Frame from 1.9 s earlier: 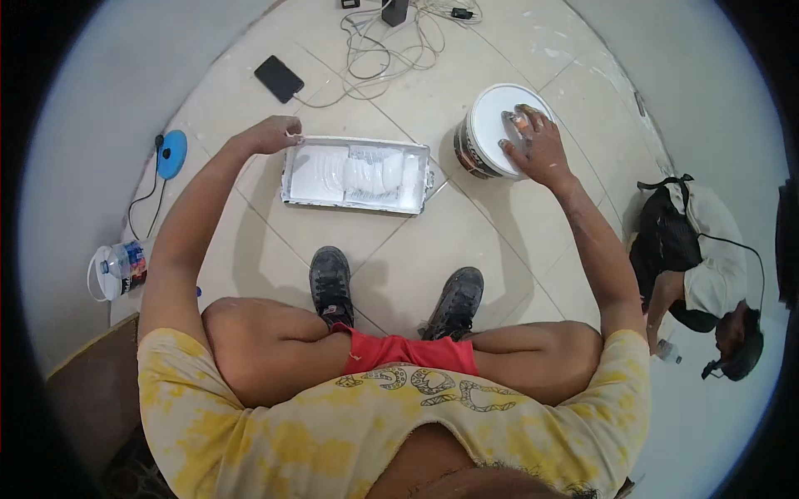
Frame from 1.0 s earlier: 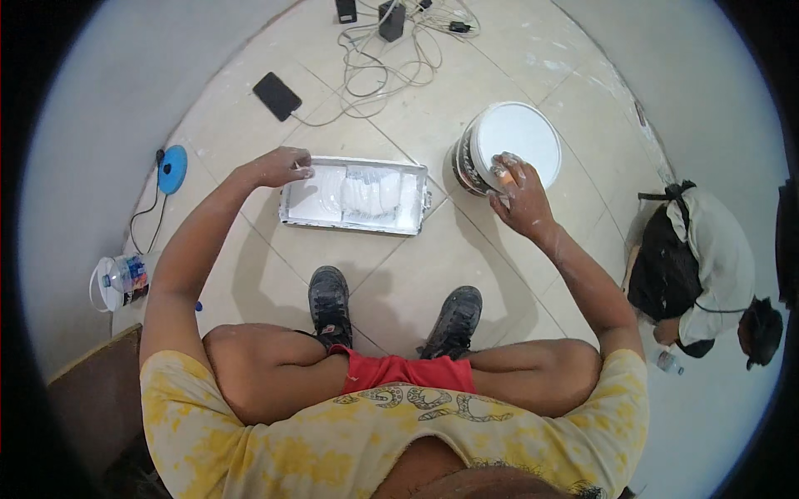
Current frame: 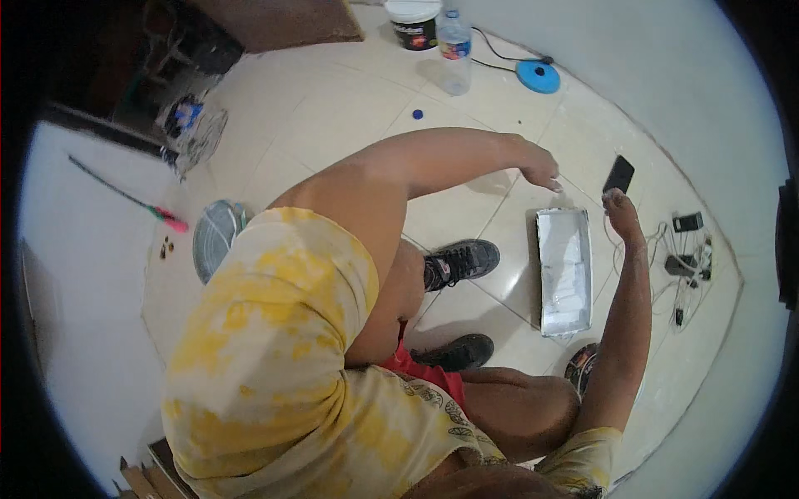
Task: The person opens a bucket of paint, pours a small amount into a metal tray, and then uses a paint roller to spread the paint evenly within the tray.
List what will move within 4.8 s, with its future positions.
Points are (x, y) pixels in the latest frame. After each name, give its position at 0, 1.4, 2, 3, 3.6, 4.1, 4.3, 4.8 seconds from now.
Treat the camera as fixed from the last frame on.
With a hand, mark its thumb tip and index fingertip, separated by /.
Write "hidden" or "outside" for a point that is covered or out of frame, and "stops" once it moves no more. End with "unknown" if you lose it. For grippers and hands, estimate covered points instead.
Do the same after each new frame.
long-handled paint roller: hidden (216, 210) (165, 222) (163, 252) (181, 265) (164, 264) (166, 262) (153, 280)
left hand: (560, 195)/(546, 180) (193, 162)/(194, 171) (124, 196)/(140, 197) (108, 235)/(138, 241) (148, 282)/(142, 280) (125, 284)/(119, 289) (131, 291)/(125, 296) (128, 316)/(129, 324)
right hand: (609, 199)/(609, 203) (617, 267)/(613, 273) (579, 227)/(581, 231) (612, 260)/(619, 262) (611, 265)/(617, 269) (594, 273)/(593, 271) (599, 269)/(597, 263) (596, 272)/(598, 265)

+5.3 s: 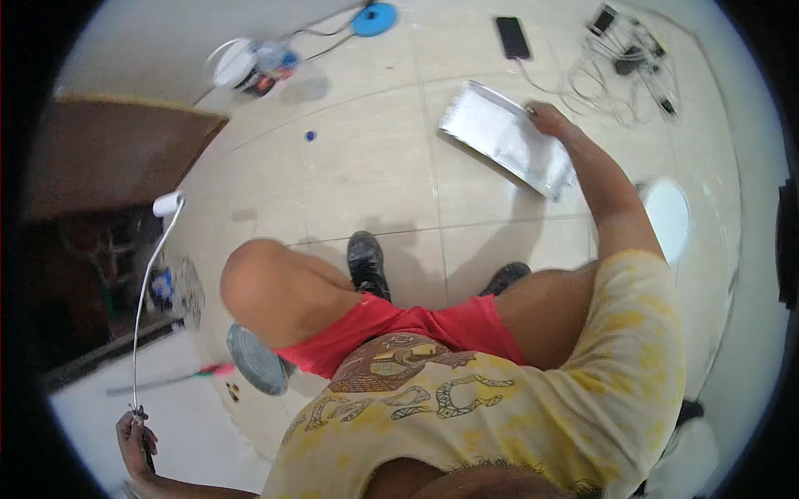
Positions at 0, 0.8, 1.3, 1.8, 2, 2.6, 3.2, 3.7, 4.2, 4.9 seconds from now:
long-handled paint roller: (139, 327) (378, 131) (380, 122) (377, 131) (369, 130) (369, 131) (385, 127) (366, 131) (412, 120) (417, 119)
left hand: (136, 414)/(137, 412) (300, 142)/(297, 138) (303, 133)/(305, 124) (296, 139)/(302, 127) (285, 137)/(289, 127) (287, 134)/(291, 124) (307, 131)/(310, 120) (276, 141)/(284, 129) (333, 122)/(338, 110) (337, 122)/(342, 113)
right hand: (531, 110)/(528, 104) (575, 133)/(569, 128) (574, 121)/(568, 101) (567, 106)/(566, 95) (571, 107)/(567, 97) (569, 134)/(573, 117) (581, 138)/(572, 119) stops

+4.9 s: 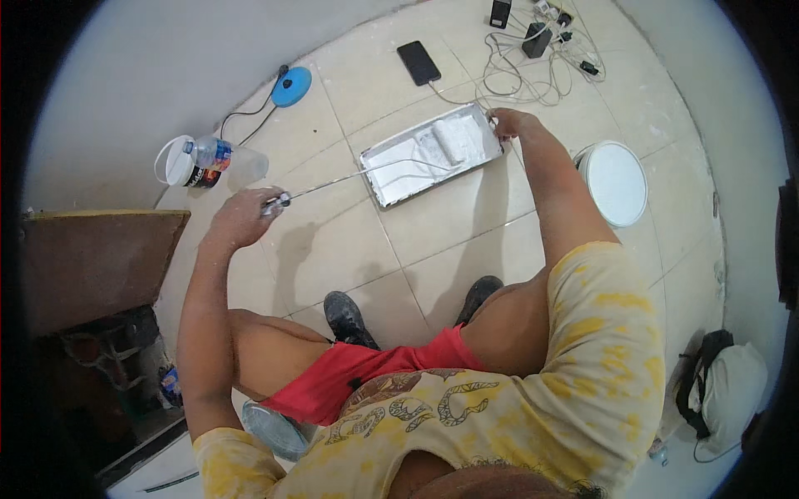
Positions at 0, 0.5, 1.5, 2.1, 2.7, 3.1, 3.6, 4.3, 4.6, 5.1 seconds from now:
long-handled paint roller: (342, 180) (314, 194) (313, 194) (307, 198) (302, 201) (304, 201) (302, 200) (304, 202) (314, 196) (301, 203)
left hand: (274, 206)/(277, 195) (244, 222)/(246, 212) (248, 217)/(250, 204) (244, 217)/(247, 206) (239, 222)/(240, 212) (240, 223)/(241, 213) (241, 223)/(242, 213) (242, 223)/(244, 212) (247, 219)/(248, 208) (241, 224)/(242, 215)

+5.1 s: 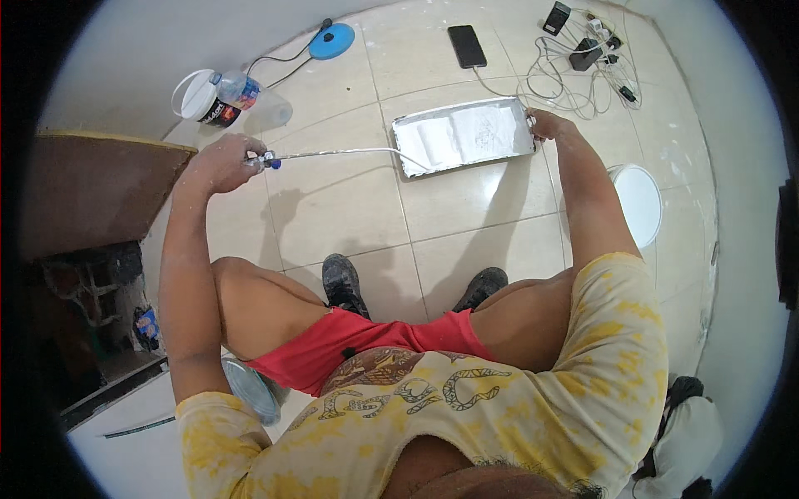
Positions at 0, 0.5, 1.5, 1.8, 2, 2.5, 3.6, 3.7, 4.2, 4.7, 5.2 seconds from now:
rectangular paint tray: (463, 136) (459, 136) (460, 135) (469, 139) (469, 133) (467, 134) (459, 131) (459, 133) (456, 133) (460, 134) (445, 134)
long-handled paint roller: (330, 153) (332, 153) (322, 152) (345, 152) (338, 151) (348, 150) (343, 148) (349, 148) (354, 145) stops
left hand: (260, 163)/(262, 154) (264, 160)/(264, 149) (252, 159)/(257, 153) (281, 161)/(286, 149) (268, 158)/(271, 148) (278, 155)/(280, 148) (266, 167)/(270, 155) (272, 168)/(276, 158) (281, 160)/(284, 151) (294, 150)/(298, 141) (302, 151)/(306, 141)

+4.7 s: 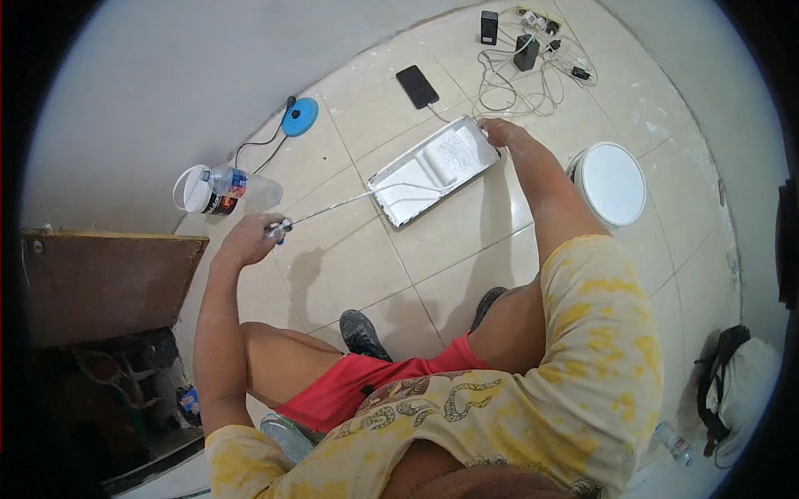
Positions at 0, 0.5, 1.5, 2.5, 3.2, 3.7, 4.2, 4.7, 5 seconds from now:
rectangular paint tray: (433, 171) (421, 175) (466, 160) (432, 167) (425, 165) (430, 164) stops
long-handled paint roller: (337, 206) (333, 210) (378, 191) (320, 226) (315, 227) (342, 191) (314, 206) (333, 199) (298, 208)
left hand: (279, 230)/(282, 221) (286, 230)/(289, 220) (310, 223)/(315, 216) (274, 247)/(277, 237) (258, 251)/(259, 230) (307, 166)/(316, 163) (272, 190)/(286, 194) (283, 178)/(303, 182) (261, 204)/(280, 197)
right hand: (491, 135)/(480, 126) (485, 134)/(476, 122) (501, 139)/(494, 126) (487, 139)/(478, 125) (486, 139)/(478, 127) (483, 141)/(480, 132) (476, 137)/(474, 128) (469, 127)/(468, 118) (473, 131)/(471, 126)

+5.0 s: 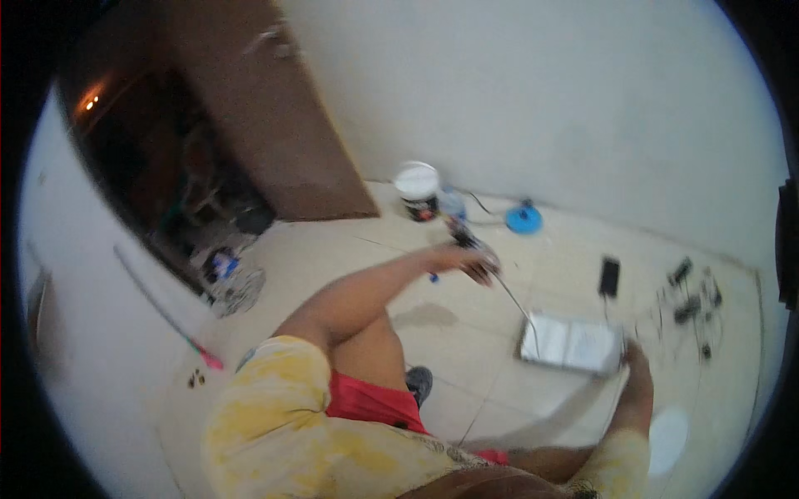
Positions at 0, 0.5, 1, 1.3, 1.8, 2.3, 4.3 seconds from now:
rectangular paint tray: (572, 344) (570, 341) (570, 344) (569, 343) (578, 345) (587, 358) (528, 308)
long-handled paint roller: (506, 287) (523, 289) (528, 293) (532, 287) (524, 281) (520, 275) (514, 257)
left hand: (492, 260)/(500, 268) (500, 253)/(505, 265) (508, 252)/(512, 268) (519, 245)/(520, 263) (526, 245)/(523, 263) (527, 247)/(525, 263) (523, 265)/(513, 263)
right hand: (615, 345)/(617, 340) (627, 354)/(626, 338) (626, 354)/(623, 341) (627, 352)/(626, 337) (623, 355)/(628, 341) (628, 371)/(634, 361) (502, 337)/(503, 346)

